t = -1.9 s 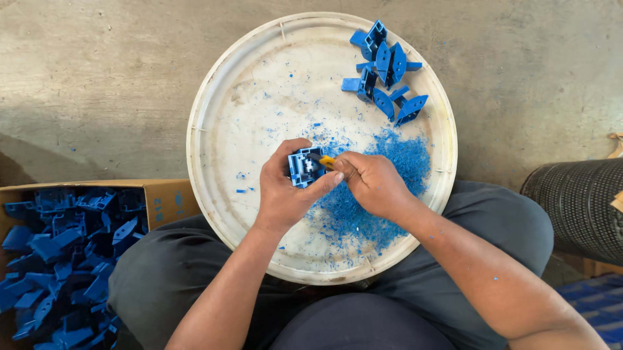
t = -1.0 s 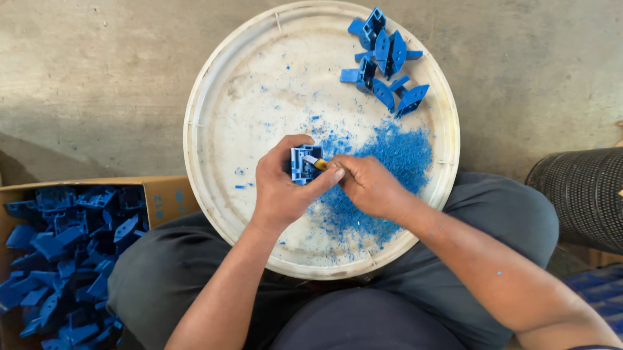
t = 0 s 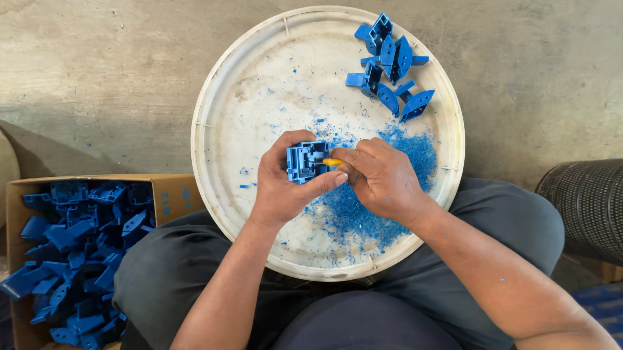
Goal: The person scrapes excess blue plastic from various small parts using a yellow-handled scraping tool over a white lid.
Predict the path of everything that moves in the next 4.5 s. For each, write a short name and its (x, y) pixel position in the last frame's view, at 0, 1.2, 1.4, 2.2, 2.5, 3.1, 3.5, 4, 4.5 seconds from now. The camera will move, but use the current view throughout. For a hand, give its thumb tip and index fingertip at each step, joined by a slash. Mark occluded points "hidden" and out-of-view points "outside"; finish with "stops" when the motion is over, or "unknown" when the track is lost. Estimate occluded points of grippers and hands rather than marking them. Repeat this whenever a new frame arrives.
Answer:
yellow-handled scraping knife: (333, 162) (329, 171) (334, 169) (332, 174) (330, 169) (330, 174) (331, 177) (401, 135) (386, 246)
blue plastic part: (307, 161) (309, 166) (309, 166) (310, 167) (308, 165) (310, 167) (311, 170) (303, 195) (353, 249)
left hand: (342, 178)/(318, 146) (332, 187)/(324, 152) (330, 186)/(321, 151) (335, 184)/(323, 149) (335, 185)/(322, 151) (335, 191)/(325, 152) (334, 196)/(326, 156) (337, 210)/(299, 169) (355, 265)/(337, 230)
right hand: (343, 172)/(334, 153) (335, 175)/(331, 173) (340, 177)/(338, 164) (340, 184)/(334, 167) (336, 177)/(333, 163) (338, 182)/(333, 171) (340, 183)/(339, 176) (405, 145)/(390, 142) (369, 268)/(369, 226)

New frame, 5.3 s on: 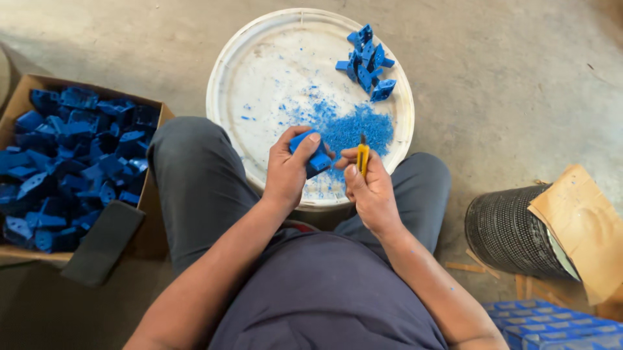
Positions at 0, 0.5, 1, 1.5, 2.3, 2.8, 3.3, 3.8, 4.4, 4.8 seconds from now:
yellow-handled scraping knife: (363, 157) (331, 153) (327, 139) (327, 146) (327, 158) (330, 164) (333, 157) (333, 162) (329, 176) (337, 153)
blue plastic part: (311, 154) (304, 151) (291, 151) (301, 153) (306, 164) (308, 161) (310, 154) (305, 140) (306, 139) (308, 154)
left hand: (314, 137)/(316, 133) (311, 149)/(307, 142) (295, 148)/(296, 141) (309, 137)/(309, 136) (315, 151)/(312, 149) (317, 149)/(313, 148) (316, 145)/(311, 140) (312, 136)/(305, 124) (312, 133)/(305, 121) (298, 130)/(307, 139)
right hand: (350, 167)/(346, 155) (316, 171)/(320, 160) (332, 153)/(324, 143) (320, 149)/(321, 144) (307, 162)/(328, 163) (309, 164)/(329, 169) (309, 166)/(331, 164) (309, 168)/(333, 169) (313, 176)/(329, 183) (315, 160)/(328, 148)

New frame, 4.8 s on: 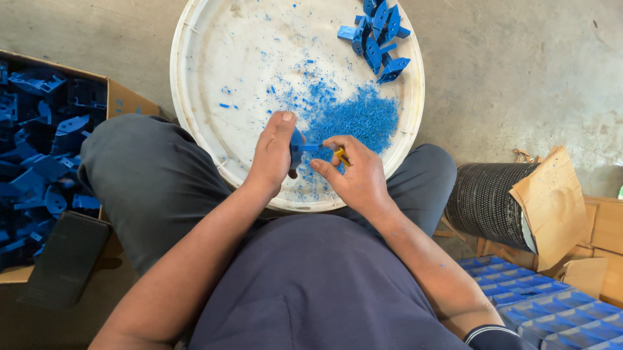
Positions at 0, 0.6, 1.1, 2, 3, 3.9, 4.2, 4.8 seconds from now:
yellow-handled scraping knife: (340, 156) (335, 161) (335, 164) (353, 158) (343, 144) (402, 114) (356, 166) (351, 136)
blue plastic part: (300, 149) (305, 157) (301, 154) (315, 166) hidden hidden hidden hidden
blue plastic part: (393, 69) (393, 69) (393, 69) (393, 69) (393, 69) (378, 114) (340, 125) (318, 143)
left hand: (287, 117)/(298, 125) (294, 123)/(298, 136) (287, 118)/(297, 137) (314, 133)/(322, 139) outside (310, 127)/(298, 106) (337, 141)/(337, 112) (321, 143)/(330, 129)
right hand: (311, 165)/(327, 147) (310, 166)/(339, 166) (312, 170)/(334, 168) (340, 148)/(338, 147) (333, 146)/(327, 139) (383, 118)/(394, 117) (343, 144)/(352, 142) (331, 142)/(333, 126)

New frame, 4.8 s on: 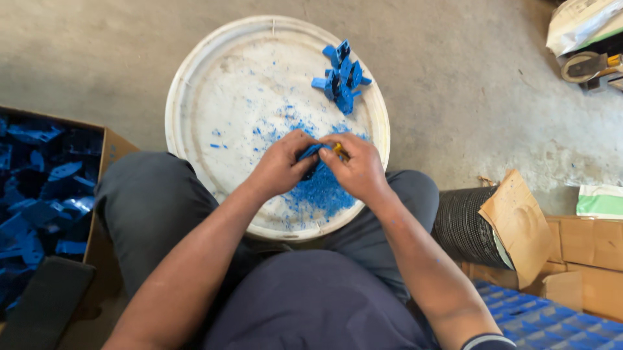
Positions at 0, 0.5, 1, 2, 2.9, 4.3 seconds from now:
yellow-handled scraping knife: (339, 149) (331, 148) (321, 145) (302, 152) (300, 156) (297, 160)
blue plastic part: (312, 158) (309, 156) (298, 141) (287, 153) stops
left hand: (315, 159)/(320, 148) (310, 165)/(312, 153) (291, 144)/(284, 134) (280, 130)/(275, 121) (284, 134)/(280, 124) (284, 135)/(280, 125)
right hand: (324, 155)/(324, 143) (317, 156)/(319, 148) (312, 150)/(314, 145) (280, 185)/(293, 151) (276, 185)/(299, 161) (272, 183)/(297, 163)

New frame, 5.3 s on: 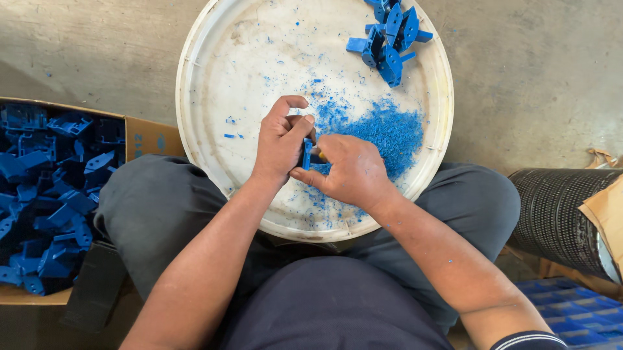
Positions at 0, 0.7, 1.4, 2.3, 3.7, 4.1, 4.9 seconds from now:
yellow-handled scraping knife: (321, 154) (320, 158) (320, 164) (337, 134) (332, 143) (328, 147) (337, 140)
blue plastic part: (311, 156) (307, 151) (306, 147) (312, 143) (313, 146) (313, 145) (306, 126)
left hand: (311, 118)/(308, 107) (306, 115)/(303, 104) (304, 112)/(299, 100) (305, 112)/(308, 129) (311, 113)/(311, 134) (312, 113)/(310, 135) (305, 124)/(302, 127)
right hand: (291, 176)/(322, 157) (291, 175)/(327, 166) (292, 173)/(326, 169) (305, 161)/(339, 140) (299, 166)/(332, 144) (297, 166)/(334, 154) (310, 152)/(335, 152)

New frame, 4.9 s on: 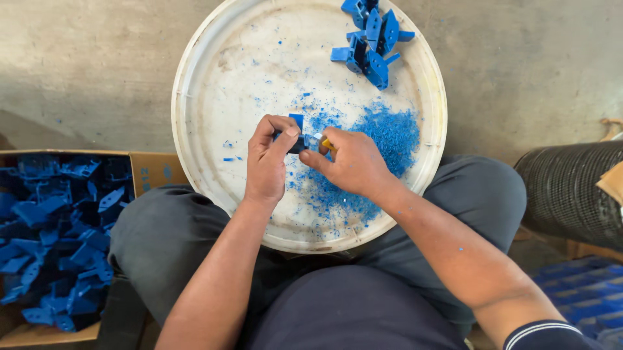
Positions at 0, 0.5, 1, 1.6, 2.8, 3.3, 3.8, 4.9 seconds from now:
yellow-handled scraping knife: (327, 144) (323, 146) (324, 158) (299, 158) (301, 156) (314, 147) (327, 138) (319, 149)
blue plastic part: (293, 135) (299, 134) (300, 134) (289, 152) (293, 155) (287, 160) (301, 148) (301, 152)
left hand: (291, 133)/(290, 136) (296, 143)/(294, 141) (301, 136)/(295, 141) (275, 115)/(279, 135) (281, 116)/(282, 141) (267, 126)/(272, 141) (293, 121)/(290, 136) (297, 120)/(299, 138)
right hand: (301, 160)/(327, 155) (298, 158)/(329, 159) (300, 161)/(329, 166) (298, 159)/(298, 155) (297, 161)/(299, 153) (318, 145)/(313, 133) (303, 164)/(319, 133) (294, 186)/(319, 150)

